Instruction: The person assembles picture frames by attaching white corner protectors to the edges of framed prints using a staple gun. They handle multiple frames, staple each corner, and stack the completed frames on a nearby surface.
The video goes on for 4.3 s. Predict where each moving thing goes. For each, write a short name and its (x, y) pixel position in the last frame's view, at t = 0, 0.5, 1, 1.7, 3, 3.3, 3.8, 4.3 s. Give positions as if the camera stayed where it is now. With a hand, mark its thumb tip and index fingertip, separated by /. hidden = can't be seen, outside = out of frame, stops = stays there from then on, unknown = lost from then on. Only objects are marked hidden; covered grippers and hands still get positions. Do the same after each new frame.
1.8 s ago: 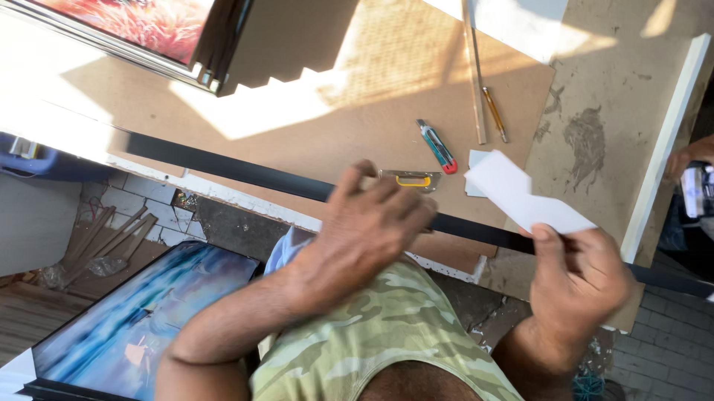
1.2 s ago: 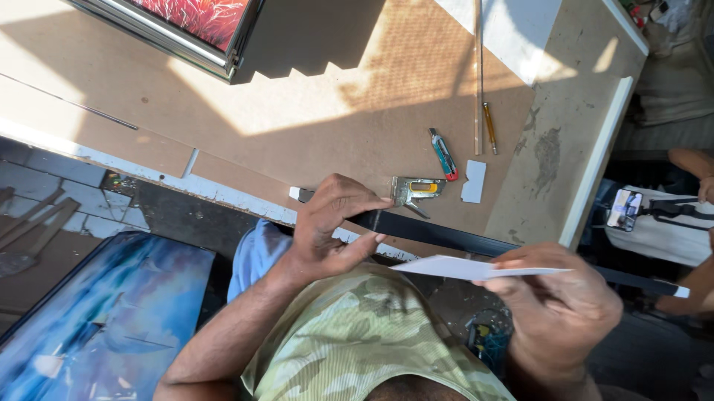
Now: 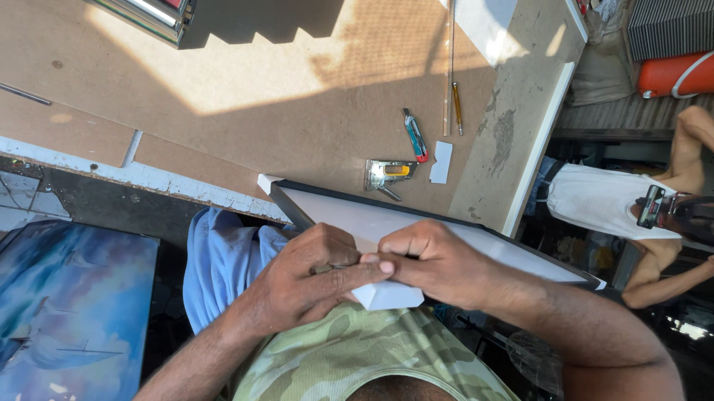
black-framed red flower print: (435, 251) (416, 264) (396, 266) (380, 255) (499, 341) (522, 367) (529, 391) (520, 380)
metal staple gun with yellow trim: (389, 174) (386, 177) (385, 206) (382, 316) (364, 143) stops
white card corner protector: (387, 294) (357, 345) (352, 344) (344, 355) hidden hidden hidden hidden
left hand: (365, 301)/(381, 264) (341, 347)/(353, 323) (332, 350)/(350, 326) (328, 359)/(343, 332) (377, 196)/(387, 180) (540, 340)/(543, 324) (527, 390)/(530, 381) (532, 387)/(539, 396)
right hand: (368, 264)/(396, 285) (381, 203)/(387, 170) (387, 220)/(396, 221) (388, 330)/(404, 328) outside outside outside (509, 397)/(503, 399)

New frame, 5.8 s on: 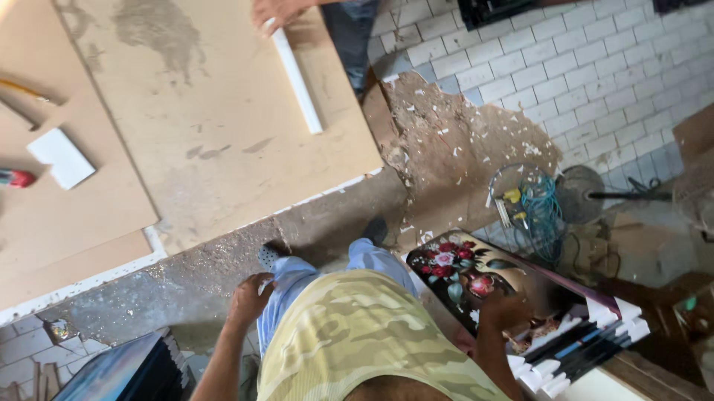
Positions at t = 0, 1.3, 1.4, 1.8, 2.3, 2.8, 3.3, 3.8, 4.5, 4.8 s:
black-framed red flower print: (508, 295) hidden hidden hidden hidden (445, 300) stops
left hand: (275, 281)/(272, 272) outside outside outside outside outside outside outside outside outside
right hand: (515, 270)/(549, 271) outside outside outside outside outside outside outside outside (35, 173)/(27, 172)

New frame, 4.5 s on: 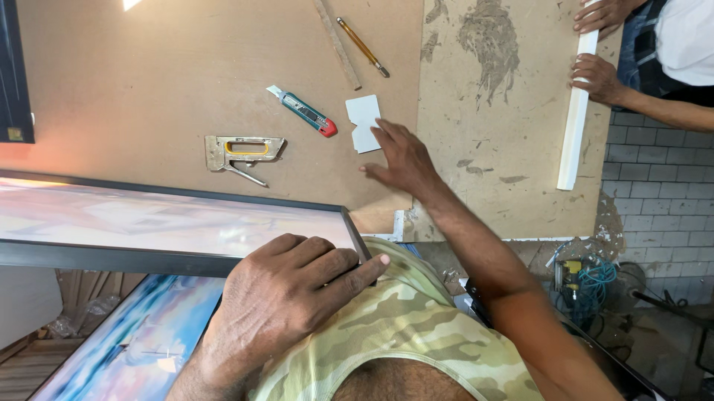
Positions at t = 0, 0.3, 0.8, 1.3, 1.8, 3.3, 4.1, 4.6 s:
black-framed autumn house print: (167, 223) (167, 228) (169, 241) (218, 268) (213, 258) (139, 225) (138, 226) (138, 234)
metal staple gun with yellow trim: (242, 151) (242, 151) (242, 151) (242, 151) (242, 151) (278, 169) (380, 259) (374, 263)
white card corner protector: (365, 123) (363, 123) (409, 162) (370, 264) (354, 255) (360, 292) (357, 295) (356, 300)
left hand: (345, 294)/(381, 254) (352, 284)/(373, 246) (359, 273)/(371, 247) (374, 296)/(371, 251) (350, 280)/(352, 271) (345, 311)/(355, 280) (352, 314)/(348, 278) (343, 314)/(344, 281)
right hand: (364, 170)/(374, 127) (372, 139)/(365, 135) (441, 174)/(438, 173) (380, 270)/(400, 261) (371, 264)/(386, 255) (295, 192)/(301, 179) (406, 267)/(389, 252) (397, 280)/(386, 243)

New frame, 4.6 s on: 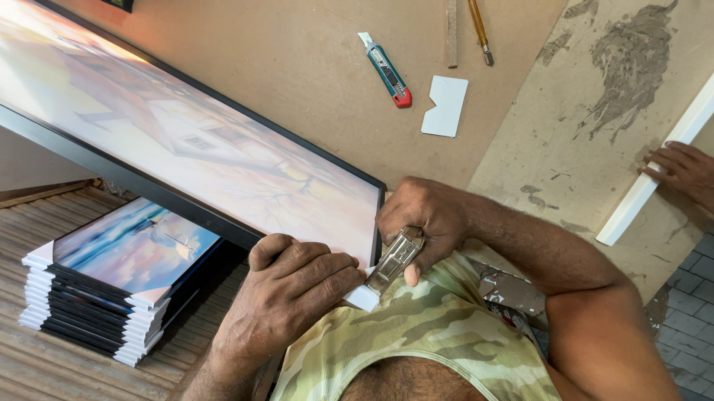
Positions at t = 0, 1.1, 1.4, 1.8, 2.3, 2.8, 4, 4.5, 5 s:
black-framed autumn house print: (184, 145) (179, 149) (117, 145) (96, 131) (109, 122) (37, 155) outside outside outside
metal staple gun with yellow trim: (395, 258) (348, 118) stops
white card corner protector: (364, 295) (372, 285) (349, 284) (332, 290) (327, 306) outside outside outside outside
white card corner protector: (445, 107) (442, 110) (436, 107) (427, 111) (447, 298) (249, 136) outside outside outside
left hand: (346, 301)/(360, 270) (354, 290)/(366, 263) (313, 297)/(332, 257) (96, 164)/(83, 121) (8, 99)/outside outside outside outside outside
right hand: (413, 291)/(417, 248) (451, 129)/(452, 127) (427, 130)/(437, 132) (419, 136)/(432, 135) (397, 321)/(427, 315) (207, 160)/(227, 161) outside outside outside

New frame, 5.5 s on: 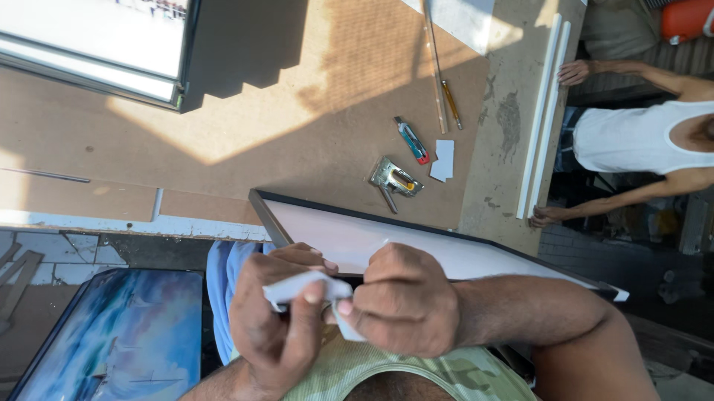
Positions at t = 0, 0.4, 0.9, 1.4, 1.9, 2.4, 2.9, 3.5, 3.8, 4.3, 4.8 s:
black-framed autumn house print: (430, 254) (467, 272) (497, 259) (404, 267) (414, 260) (470, 245) (447, 257) (378, 249) (381, 250) (388, 252) (379, 269)
teal and red utility knife: (412, 140) (412, 140) (412, 140) (438, 134) (544, 112) (537, 85) stops
white card corner protector: (620, 295) (663, 325) (704, 284) (643, 288) (657, 265) (700, 263) (646, 306) (512, 281) (517, 277) (538, 288) (556, 297)
white card corner protector: hidden hidden (446, 160) (446, 160) (446, 160) (448, 158) (473, 202) (372, 264) (372, 262) (371, 313) (351, 346)
left hand: (314, 269)/(308, 265) (346, 308)/(342, 278) (122, 236)/(111, 221) (236, 261)/(260, 257) (267, 269)/(271, 249) (344, 266)/(331, 253) (366, 251)/(369, 223) (359, 260)/(312, 262) (361, 283)/(347, 253) (345, 325)/(357, 292) (329, 354)/(346, 328)
right hand: (339, 324)/(354, 325) (377, 297)/(358, 279) (387, 302)/(385, 229) (429, 153)/(442, 136) (462, 153)/(478, 130) (457, 159)/(463, 159) (506, 222)/(499, 205) (393, 271)/(412, 259) (387, 287)/(403, 269) (356, 284)/(383, 300) (381, 198)/(392, 177)

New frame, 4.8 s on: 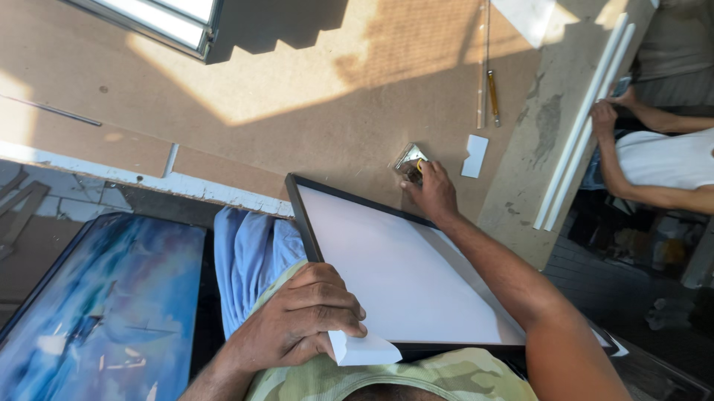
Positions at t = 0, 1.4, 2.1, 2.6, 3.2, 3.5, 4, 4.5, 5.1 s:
black-framed autumn house print: (407, 273) (453, 285) (671, 211) (571, 195) (487, 226) (615, 244) (639, 258) (665, 259) (654, 242)
metal staple gun with yellow trim: (411, 166) (419, 140) stops
white card corner protector: (363, 349) (371, 331) hidden hidden hidden hidden hidden hidden hidden
white card corner protector: hidden hidden hidden hidden (503, 162) (490, 160) (602, 219) (580, 255) (610, 262)
left hand: (341, 358)/(362, 331) (361, 340)/(377, 308) (457, 220)/(442, 162) (559, 204)/(553, 167) (470, 252)/(493, 220) (596, 283)/(618, 261) (605, 272)/(625, 256) (606, 269)/(647, 250) (599, 270)/(621, 257)
right hand: (404, 186)/(419, 166) (424, 183)/(431, 157) outside (487, 219)/(498, 216) (487, 192)/(507, 170) (486, 167)/(489, 168) (606, 235)/(597, 231) (564, 252)/(582, 250) (577, 266)/(585, 249)

